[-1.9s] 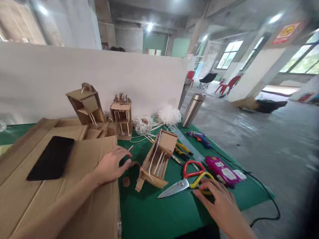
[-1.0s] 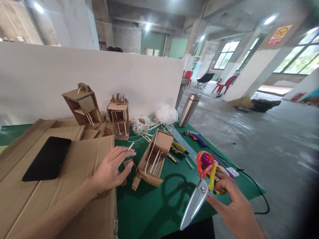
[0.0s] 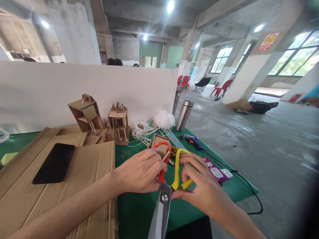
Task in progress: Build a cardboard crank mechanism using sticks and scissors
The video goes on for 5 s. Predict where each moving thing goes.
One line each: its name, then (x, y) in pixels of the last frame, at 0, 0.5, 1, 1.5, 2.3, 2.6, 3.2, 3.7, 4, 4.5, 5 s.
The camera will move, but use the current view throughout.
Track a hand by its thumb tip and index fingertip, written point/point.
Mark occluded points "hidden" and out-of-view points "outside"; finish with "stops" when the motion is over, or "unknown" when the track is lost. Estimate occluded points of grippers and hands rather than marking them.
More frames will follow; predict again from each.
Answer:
scissors with red and yellow handles: (165, 194) (170, 169) (164, 167) (164, 177) (182, 169) (164, 158) (153, 159) (148, 159) (145, 158) (141, 161) (136, 163)
open cardboard box mechanism with sticks: (160, 149) (160, 149) (160, 149) (160, 149) (160, 149) (160, 149) (132, 161) (133, 164) (134, 167) (135, 166) (141, 150)
short wooden stick: (166, 156) hidden hidden hidden (119, 154) (126, 175) hidden hidden hidden hidden hidden
left hand: (161, 175)/(163, 174) (154, 157)/(155, 156) (151, 150)/(150, 151) (157, 156)/(156, 158) (123, 162)/(125, 157) (132, 182)/(134, 172) (134, 185)/(129, 179) (133, 187)/(129, 181) (133, 187)/(129, 181) (135, 187)/(130, 182) (135, 184)/(131, 181)
right hand: (170, 192)/(189, 185) (183, 167)/(197, 175) (199, 192)/(196, 192) (156, 170)/(165, 177) (176, 179)/(178, 174) (153, 163)/(157, 164) (143, 163)/(148, 166) (139, 162)/(143, 164) (139, 163)/(143, 167) (138, 167)/(138, 165) (134, 169)/(134, 168)

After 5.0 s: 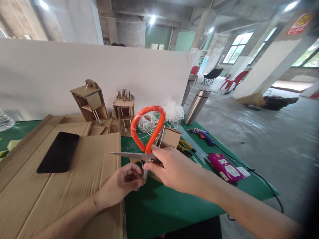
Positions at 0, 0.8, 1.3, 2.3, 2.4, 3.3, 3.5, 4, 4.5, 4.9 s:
scissors with red and yellow handles: (149, 157) (149, 156) (142, 164) (156, 155) (155, 156) (153, 156) (151, 156) (148, 156) (148, 155) (146, 158)
open cardboard box mechanism with sticks: (165, 143) (166, 143) (166, 140) (161, 161) (161, 161) (163, 155) (165, 145) (165, 143) (165, 142) (162, 141)
left hand: (147, 181)/(141, 177) (147, 180)/(141, 176) (144, 181)/(142, 179) (146, 181)/(140, 176) (146, 181)/(139, 176) (146, 178)/(140, 174) (146, 178)/(140, 175) (145, 177)/(139, 176) (145, 182)/(140, 175) (145, 186)/(138, 184)
right hand: (147, 164)/(147, 163) (148, 163)/(147, 162) (146, 170)/(140, 175) (156, 162)/(157, 167) (155, 162)/(159, 170) (156, 162)/(158, 165) (154, 163)/(156, 167) (150, 165)/(146, 159) (152, 163)/(147, 159) (144, 163)/(146, 165)

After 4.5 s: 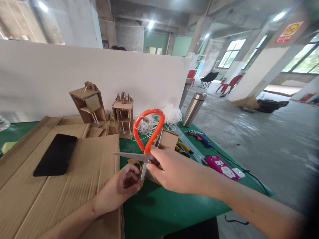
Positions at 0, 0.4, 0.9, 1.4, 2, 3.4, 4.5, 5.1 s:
scissors with red and yellow handles: (147, 157) (145, 160) (148, 163) (178, 172) (198, 175) (199, 177) (203, 170) (201, 172)
open cardboard box mechanism with sticks: (163, 144) (160, 143) (158, 147) (161, 160) (153, 158) stops
left hand: (144, 184)/(139, 177) (143, 188)/(137, 187) (143, 188)/(143, 191) (164, 194)/(161, 164) (182, 197)/(172, 178) (183, 192)/(171, 180) (183, 197)/(167, 180) (184, 198)/(168, 180)
right hand: (150, 165)/(145, 161) (143, 165)/(145, 167) (152, 169)/(158, 176) (180, 177)/(190, 190) (202, 181)/(203, 190) (200, 182)/(206, 193) (198, 175)/(199, 180) (195, 178)/(199, 183)

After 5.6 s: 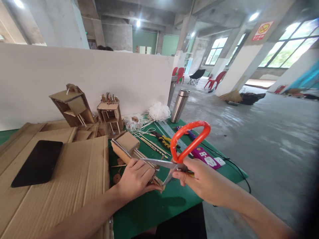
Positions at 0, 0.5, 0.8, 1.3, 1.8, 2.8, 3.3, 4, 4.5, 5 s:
scissors with red and yellow handles: (178, 166) (177, 164) (179, 165) (181, 166) (183, 166) (169, 174) (167, 176) (166, 180) (167, 185) (157, 185)
open cardboard box mechanism with sticks: (136, 156) (136, 156) (136, 156) (136, 157) (136, 156) (146, 159) stops
left hand: (164, 189)/(153, 175) (164, 190)/(152, 175) (164, 187)/(153, 174) (164, 188)/(152, 175) (164, 189)/(152, 175) (159, 197)/(154, 176) (157, 200)/(155, 177) (157, 199)/(153, 177) (158, 195)/(153, 177) (159, 195)/(153, 175)
right hand: (172, 172)/(176, 177) (172, 170)/(175, 176) (175, 170)/(180, 176) (174, 174)/(176, 175) (178, 173)/(178, 175) (170, 175)/(164, 179) (170, 173)/(166, 186) (172, 182)/(164, 195) (174, 179)/(173, 197) (167, 187)/(166, 198)

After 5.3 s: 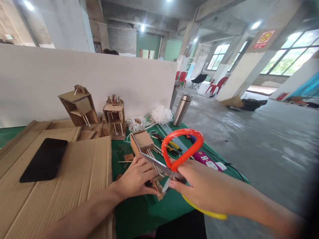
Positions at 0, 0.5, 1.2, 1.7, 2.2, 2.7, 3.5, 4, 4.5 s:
scissors with red and yellow handles: (173, 175) (179, 168) (174, 172) (170, 179) (173, 175) (168, 181) (168, 176) (157, 190) (172, 174)
left hand: (161, 200)/(159, 175) (164, 199)/(157, 177) (164, 200)/(163, 174) (164, 201)/(162, 177) (164, 198)/(162, 175) (163, 199)/(159, 179) (165, 197)/(164, 178) (163, 196)/(160, 181) (162, 197)/(160, 183)
right hand: (173, 180)/(180, 186) (172, 171)/(174, 175) (171, 178)/(177, 183) (172, 185)/(170, 187) (170, 182)/(173, 186) (171, 188)/(169, 191) (167, 184)/(163, 186) (168, 188)/(162, 199) unknown

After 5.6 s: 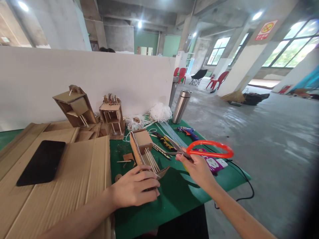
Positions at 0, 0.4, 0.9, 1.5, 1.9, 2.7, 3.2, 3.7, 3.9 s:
scissors with red and yellow handles: (185, 153) (182, 153) (185, 151) (186, 151) (192, 150) (196, 150) (196, 150) stops
short wooden stick: (124, 161) (124, 161) (124, 161) (125, 160) (148, 191) (155, 187) hidden hidden hidden
left hand: (157, 191)/(155, 194) (148, 185)/(150, 185) (120, 168)/(124, 163) (121, 160)/(121, 163) (147, 192)/(150, 195) (156, 187)/(166, 182) (157, 187)/(169, 184) (154, 189)/(170, 182) (155, 191)/(171, 182)
right hand: (177, 154)/(176, 154) (177, 154)/(179, 162) (180, 152)/(185, 159) (183, 154)/(185, 157) (189, 152)/(189, 154) (193, 152)/(192, 156) (192, 152)/(192, 155) stops

